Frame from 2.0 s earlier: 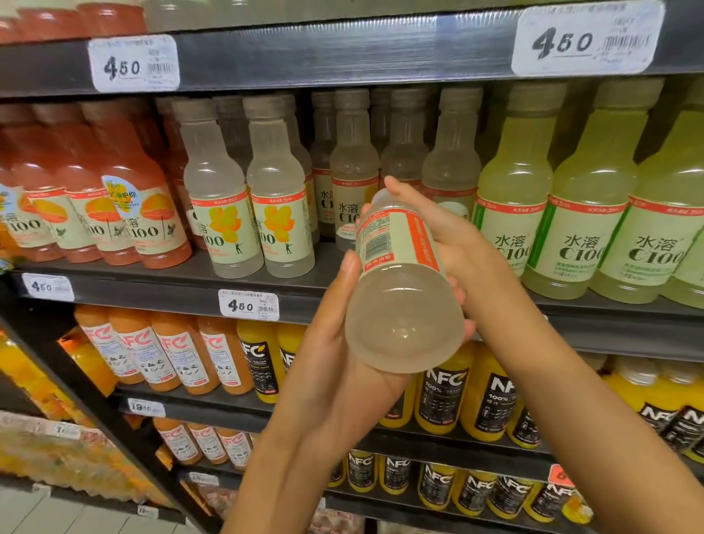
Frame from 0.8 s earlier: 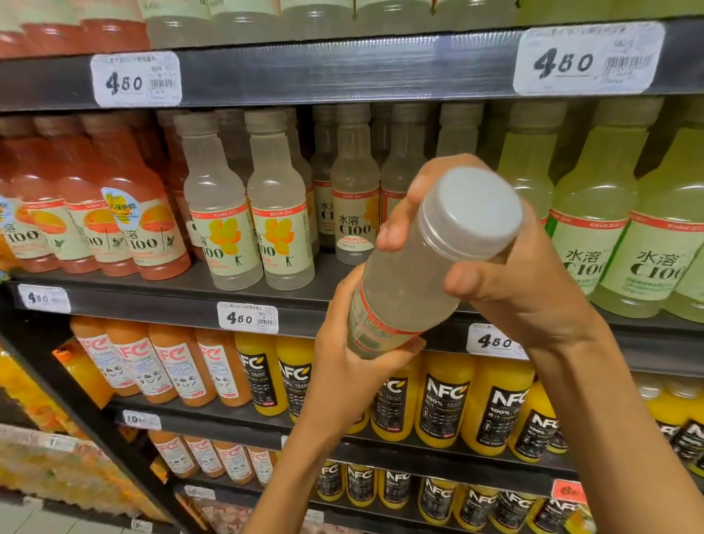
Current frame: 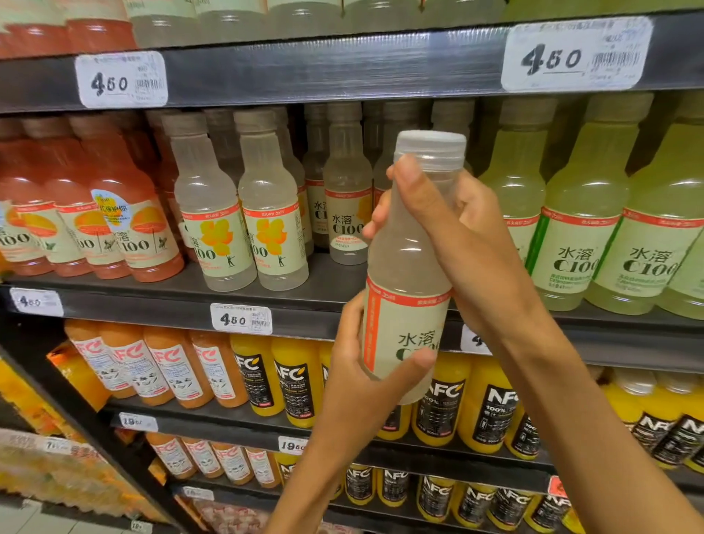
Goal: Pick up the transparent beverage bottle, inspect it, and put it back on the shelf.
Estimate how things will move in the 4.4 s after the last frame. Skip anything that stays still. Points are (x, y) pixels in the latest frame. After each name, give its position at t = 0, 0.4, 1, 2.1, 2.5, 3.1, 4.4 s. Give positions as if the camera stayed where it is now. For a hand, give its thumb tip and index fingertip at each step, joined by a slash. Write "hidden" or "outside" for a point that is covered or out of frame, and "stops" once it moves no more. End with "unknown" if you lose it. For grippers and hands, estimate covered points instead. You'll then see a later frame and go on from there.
transparent C100 beverage bottle: (409, 275) (414, 289) (404, 284) (402, 243) (389, 214) (391, 209) (388, 208)
left hand: (444, 356)/(403, 289) (421, 363)/(429, 328) (389, 323)/(426, 312) (415, 319)/(394, 270) (407, 270)/(382, 233) (390, 267)/(377, 237) (403, 280)/(380, 235)
right hand: (396, 169)/(383, 175) (399, 170)/(374, 181) (418, 162)/(374, 176) (406, 145)/(391, 152) (382, 126)/(382, 152) (385, 173)/(393, 159) (392, 178)/(411, 190)

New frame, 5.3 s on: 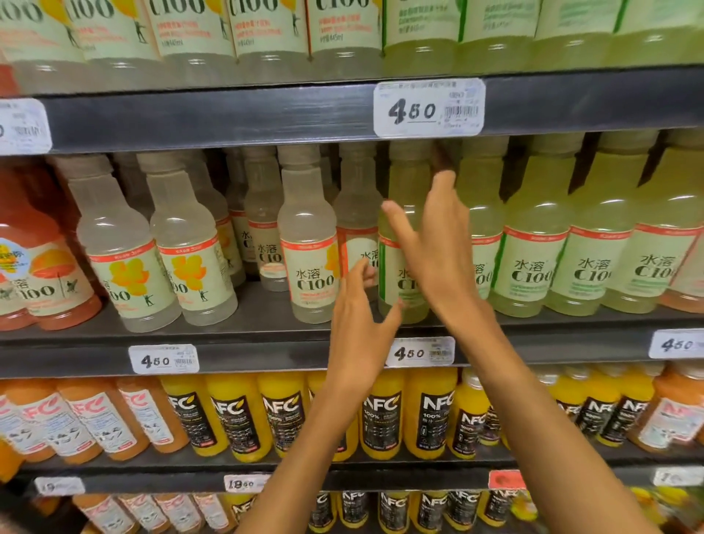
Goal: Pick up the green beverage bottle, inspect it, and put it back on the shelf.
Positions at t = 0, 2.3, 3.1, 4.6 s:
green C100 beverage bottle: (405, 233) (398, 340) (390, 333) (383, 296)
left hand: (406, 301)/(369, 254) (369, 330)/(415, 317) (416, 415)/(394, 345) (358, 340)/(388, 328)
right hand: (384, 200)/(412, 190) (363, 244)/(360, 266) (355, 228)/(351, 211) (362, 196)/(352, 204)

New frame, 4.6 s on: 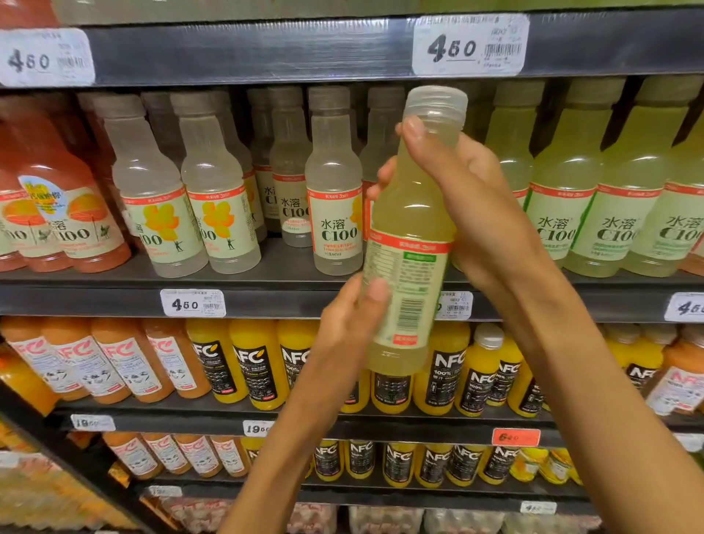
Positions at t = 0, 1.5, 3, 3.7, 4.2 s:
green C100 beverage bottle: (411, 237) (417, 254) (431, 244) (442, 254) (437, 258)
left hand: (388, 273)/(414, 269) (375, 258)/(440, 275) (438, 282)/(461, 271) (464, 328)/(426, 257) (470, 330)/(444, 281)
right hand: (399, 131)/(387, 143) (419, 122)/(386, 134) (438, 121)/(417, 144) (424, 222)/(419, 182) (446, 162)/(425, 155)

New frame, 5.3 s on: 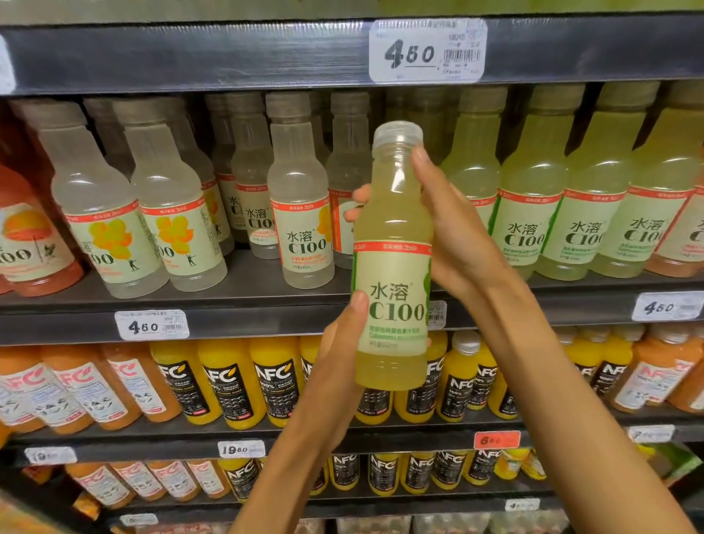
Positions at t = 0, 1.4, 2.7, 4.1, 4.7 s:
green C100 beverage bottle: (393, 261) (391, 197) stops
green C100 beverage bottle: (471, 179) (471, 179) (472, 191) (473, 300) (616, 333)
left hand: (372, 299)/(407, 294) (413, 260)/(364, 223) (462, 273)/(434, 218) (450, 329)/(471, 319) (567, 339)/(602, 335)
right hand: (406, 150)/(368, 167) (374, 172)/(402, 161) (462, 143)/(499, 147) (490, 155)/(451, 175) (593, 152)/(540, 179)

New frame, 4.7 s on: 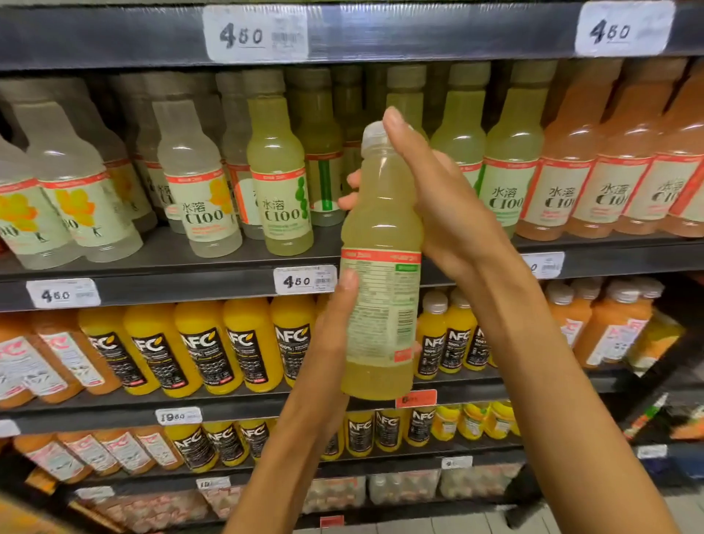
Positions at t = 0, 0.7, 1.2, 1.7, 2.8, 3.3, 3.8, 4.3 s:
green C100 beverage bottle: (381, 264) (390, 284) (382, 272) (373, 258) (373, 267) (359, 261) stops
left hand: (356, 274)/(410, 276) (360, 275)/(433, 300) unknown
right hand: (380, 120)/(357, 145) (374, 141)/(356, 157) unknown

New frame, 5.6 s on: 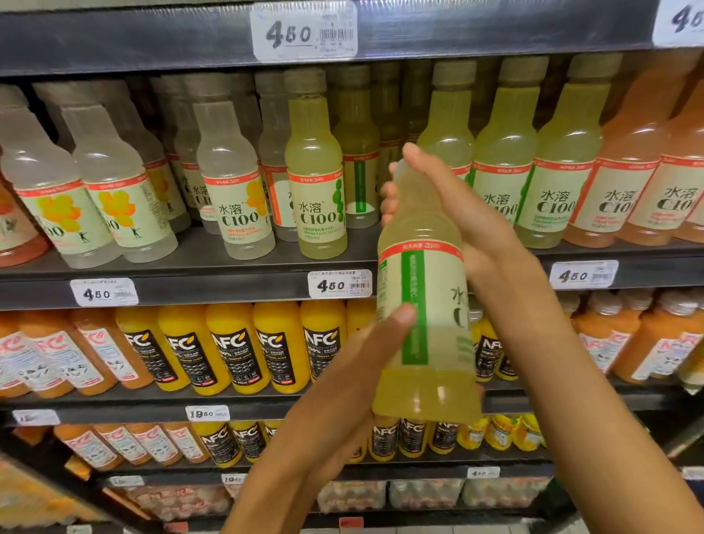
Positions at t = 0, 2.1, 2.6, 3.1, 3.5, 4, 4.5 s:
green C100 beverage bottle: (422, 292) (419, 305) (410, 289) (402, 274) (399, 253) (402, 269) (426, 270)
left hand: (424, 320)/(448, 323) (420, 327)/(460, 295) unknown
right hand: (397, 148)/(385, 171) (387, 204)/(365, 230) unknown

